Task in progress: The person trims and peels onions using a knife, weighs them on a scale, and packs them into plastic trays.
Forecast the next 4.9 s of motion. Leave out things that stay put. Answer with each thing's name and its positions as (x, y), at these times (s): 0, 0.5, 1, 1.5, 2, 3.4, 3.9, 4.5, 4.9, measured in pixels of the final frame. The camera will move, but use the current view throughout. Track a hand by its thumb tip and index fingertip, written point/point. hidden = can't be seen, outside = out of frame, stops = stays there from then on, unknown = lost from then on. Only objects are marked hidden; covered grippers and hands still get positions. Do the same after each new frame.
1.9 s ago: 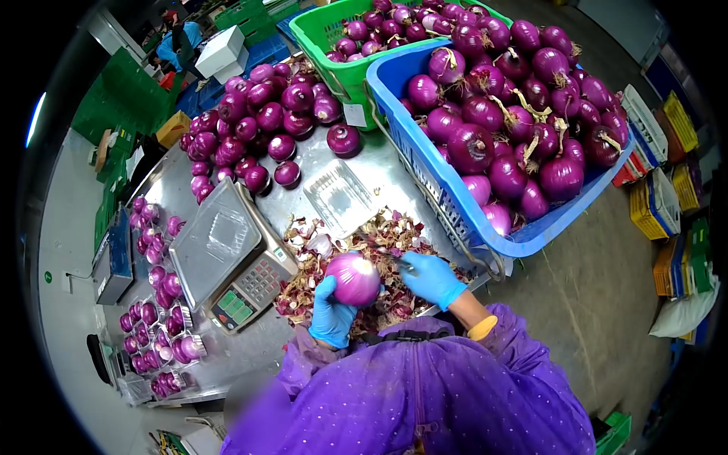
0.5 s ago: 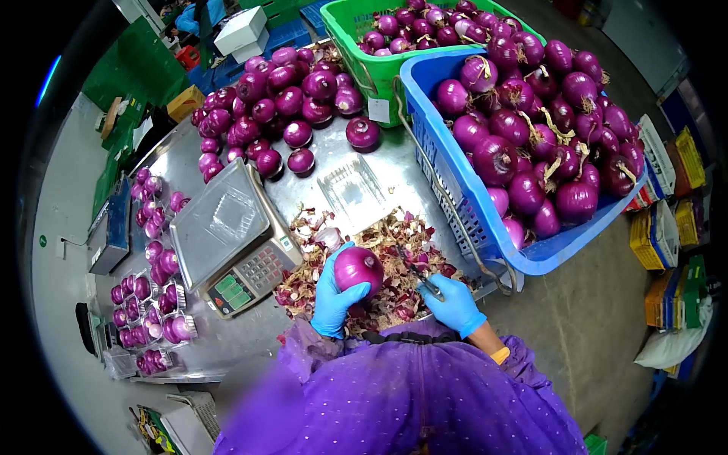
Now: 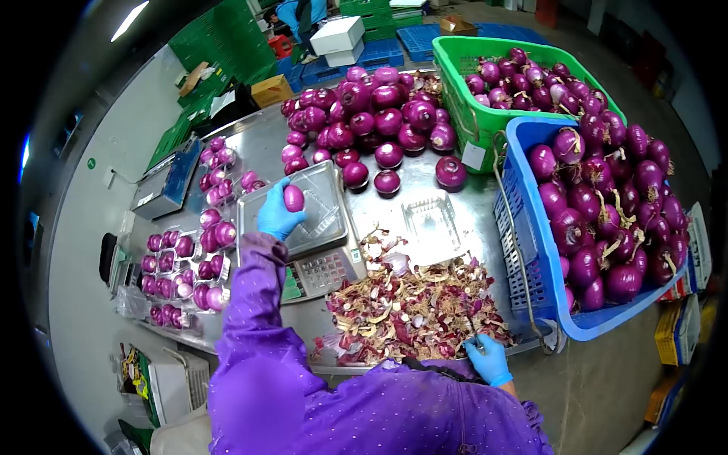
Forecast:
curved knife with wooden handle: (473, 334) (471, 332) hidden hidden hidden hidden (328, 193) (258, 307) (290, 302)
large light purple onion: (292, 198) (295, 207) (298, 216) (301, 214) (304, 212) (314, 190) (324, 186) (245, 310) (225, 325)
round peeled purple onion: (387, 182) (387, 182) (349, 195) (298, 212) (310, 210) (309, 215) (311, 214) (246, 325) (228, 332)
clear plastic tray: (307, 214) (307, 214) (307, 214) (307, 214) (307, 214) (303, 209) (305, 206) (235, 318) (221, 329)
left hand: (305, 215)/(287, 180) (337, 171)/(328, 141) (394, 182)/(394, 171) (308, 227)/(297, 191) (293, 216)/(293, 194) (294, 199)/(283, 204) (286, 206)/(284, 199) (228, 331)/(222, 325) (210, 336)/(203, 345)
right hand: (466, 345)/(469, 342) (465, 344)/(467, 341) (478, 341)/(477, 341) (455, 337)/(458, 337) (454, 335)/(453, 333) (433, 332)/(433, 333) (324, 217)/(328, 210) (260, 311)/(256, 302) (291, 306)/(290, 301)

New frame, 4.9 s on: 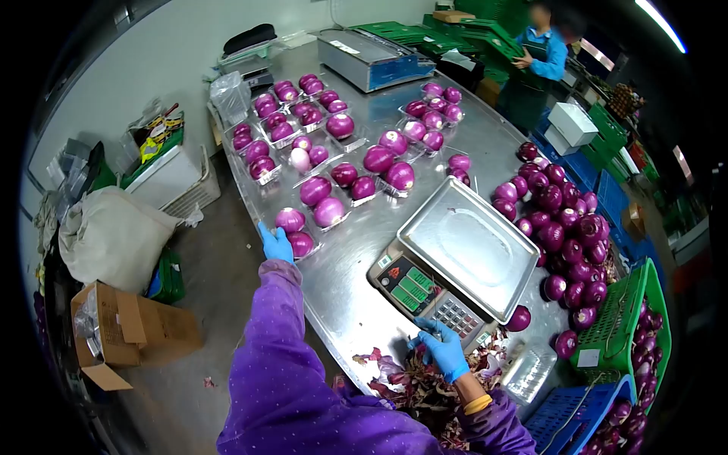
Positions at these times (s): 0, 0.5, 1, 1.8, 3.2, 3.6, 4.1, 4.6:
large light purple onion: (290, 221) (284, 213) (280, 210) (302, 188) hidden hidden hidden hidden
round peeled purple onion: (299, 245) (304, 236) (309, 227) (334, 201) (366, 137) (377, 141) hidden hidden
clear plastic tray: (296, 233) (294, 217) (298, 215) (322, 190) (370, 137) (378, 142) hidden hidden
clear tray of two light purple onions: (322, 202) (322, 202) (322, 202) (348, 182) (395, 132) (406, 129) (423, 152) (423, 152)
clear tray of two small dark onions: (354, 182) (354, 182) (354, 182) (354, 182) (431, 160) (443, 159) stops
left hand: (280, 227)/(261, 222) (334, 235)/(315, 199) (322, 238)/(315, 206) (351, 212)/(342, 183) (394, 159)/(388, 127) (421, 143)/(417, 128) (517, 403)/(534, 389) (517, 401)/(519, 394)
right hand: (421, 334)/(418, 322) (430, 366)/(425, 357) (432, 368)/(428, 359) (427, 363)/(423, 357) (452, 377)/(452, 368) (456, 395)/(456, 385) (469, 444)/(472, 435) outside/(486, 450)

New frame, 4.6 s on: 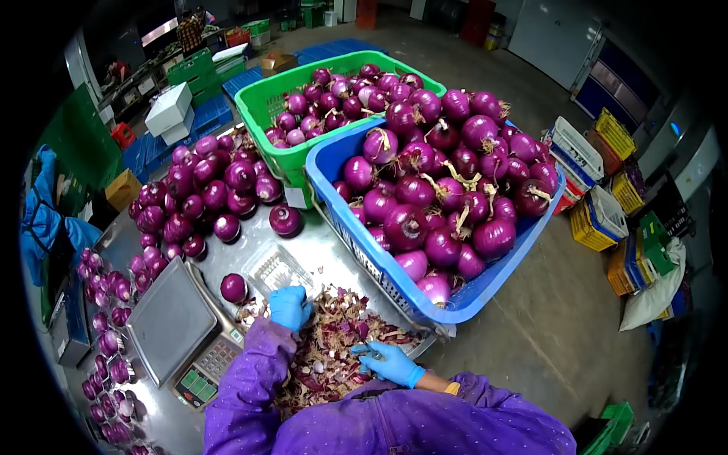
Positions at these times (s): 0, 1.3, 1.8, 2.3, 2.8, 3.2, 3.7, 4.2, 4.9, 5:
curved knife with wooden handle: hidden hidden hidden (301, 328) (312, 336) (325, 333) (343, 329) (343, 339) (370, 347) (373, 347)
clear plastic tray: (279, 274) (179, 319) stops
small oval purple onion: hidden hidden (352, 214) (283, 345) (299, 347) (341, 364) (316, 349) (313, 345) (173, 320) (171, 315)
left hand: (310, 302)/(301, 302) (499, 118)/(489, 91) (339, 207)/(331, 190) (303, 349)/(274, 327) (318, 354)/(294, 330) (356, 376)/(335, 350) (315, 362)/(303, 324) (323, 357)/(295, 325) (189, 320)/(160, 307) (185, 317)/(162, 304)
right hand: (360, 360)/(355, 350) (393, 345)/(389, 341) (380, 347)/(373, 343) (318, 342)/(318, 336) (327, 347)/(325, 342) (372, 362)/(377, 365) (337, 350)/(321, 339) (346, 351)/(343, 342) (377, 354)/(378, 352) (373, 356)/(371, 351)

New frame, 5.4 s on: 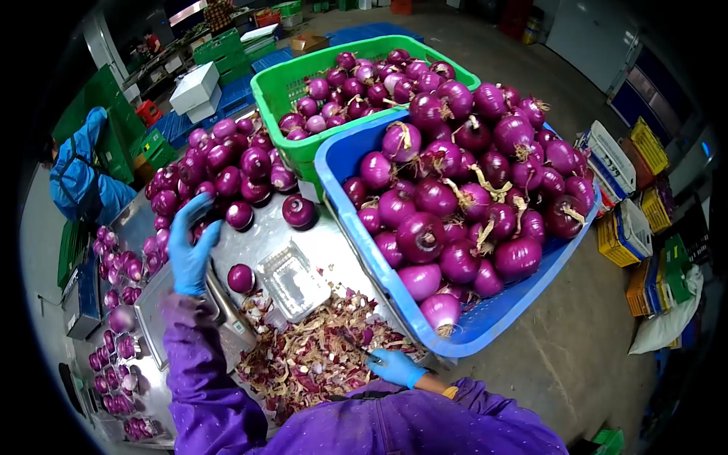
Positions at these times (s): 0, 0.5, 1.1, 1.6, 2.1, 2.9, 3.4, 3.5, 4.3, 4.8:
curved knife with wooden handle: (364, 351) hidden hidden (335, 332) (356, 334) (323, 340) (370, 350) (357, 353) (349, 340) (329, 369)
glossy dark red onion: hidden hidden (295, 306) (309, 332) (324, 350) (313, 348) (313, 364) (314, 361) (304, 363) (316, 375)
left hand: (217, 225)/(203, 197) (431, 162)/(467, 157) (296, 330)/(285, 279) (330, 359)/(299, 315) (338, 378)/(300, 322) (308, 359)/(307, 334) (307, 379)/(310, 346) (303, 374)/(309, 344) (276, 367)/(307, 346) (287, 355)/(335, 373)
right hand: (368, 366)/(370, 360) (371, 359)/(371, 351) (359, 356)/(356, 352) (347, 348)/(344, 339) (340, 354)/(334, 332) (341, 359)/(345, 350) (373, 363)/(376, 360) (361, 366)/(361, 359) (356, 361)/(352, 351) (349, 372)/(342, 362)

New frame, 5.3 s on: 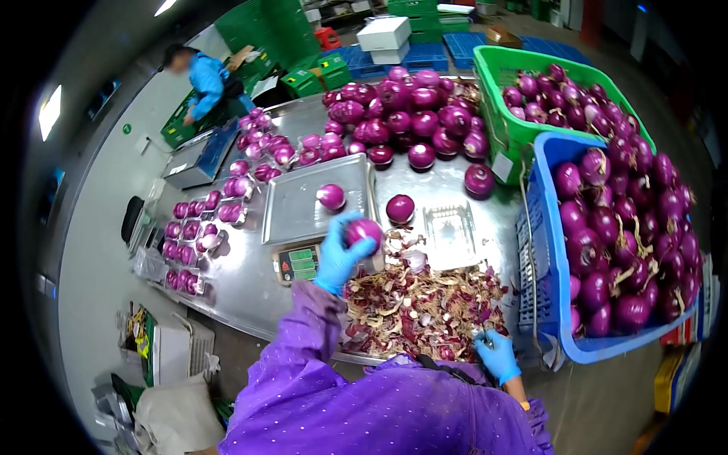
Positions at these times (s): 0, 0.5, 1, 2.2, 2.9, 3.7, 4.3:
curved knife with wooden handle: (486, 336) (475, 334) hidden hidden (404, 237) (474, 256) (471, 254)
small oval purple onion: (331, 197) (331, 197) (331, 197) (326, 197) (342, 252) (446, 277) (445, 279)
glossy dark red onion: (363, 235) (344, 195) stops
left hand: (374, 240)/(358, 217) (353, 211)/(337, 174) (271, 197)/(263, 182) (319, 207)/(324, 179) (331, 256)/(332, 224) (459, 154)/(455, 123) (411, 130)/(385, 111)
right hand: (476, 342)/(476, 339) (469, 343)/(470, 340) (467, 340)/(467, 338) (417, 310)/(417, 307) (388, 242)/(384, 242) (458, 265)/(451, 260) (454, 265)/(448, 261)

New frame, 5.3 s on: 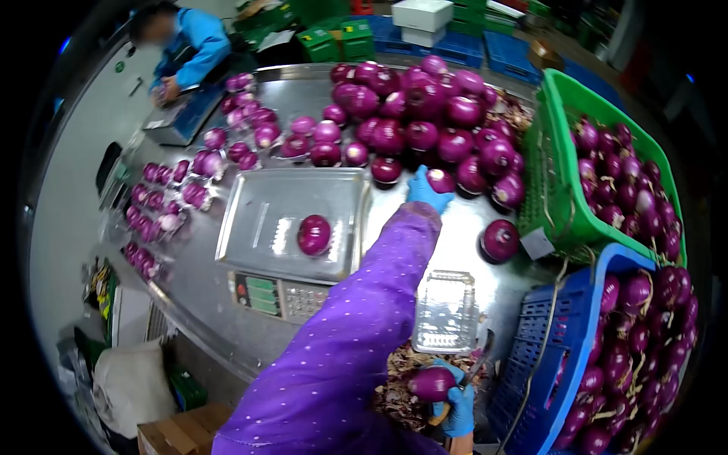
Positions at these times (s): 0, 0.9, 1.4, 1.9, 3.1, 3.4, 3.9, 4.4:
curved knife with wooden handle: (468, 377) (424, 408) (417, 415) (415, 415) (417, 410) (415, 409) (411, 409) (393, 412)
clear plastic tray: (301, 235) (301, 235) (301, 235) (308, 243) (325, 213) (329, 210) (310, 212) (310, 212)
small oval purple onion: (432, 383) (385, 415) (377, 421) (375, 419) (380, 414) (378, 412) (374, 414) (360, 414)
glossy dark red onion: (314, 234) (314, 234) (314, 234) (319, 241) (329, 192) (333, 190) (322, 194) (322, 194)
large red onion with pale cut end: (439, 183) (282, 220) (274, 229) hidden (307, 226) (315, 224) (296, 224) (295, 224)
left hand: (450, 195)/(420, 168) (269, 204)/(268, 219) (283, 253)/(277, 199) (311, 265)/(324, 220) (328, 215)/(344, 174) (334, 210)/(344, 173) (251, 226)/(238, 205) (298, 236)/(293, 194)
right hand: (451, 387)/(439, 367) (403, 424)/(393, 398) (395, 429)/(387, 403) (392, 425)/(385, 401) (397, 419)/(392, 399) (392, 417)/(389, 396) (391, 418)/(387, 398) (374, 419)/(371, 398)

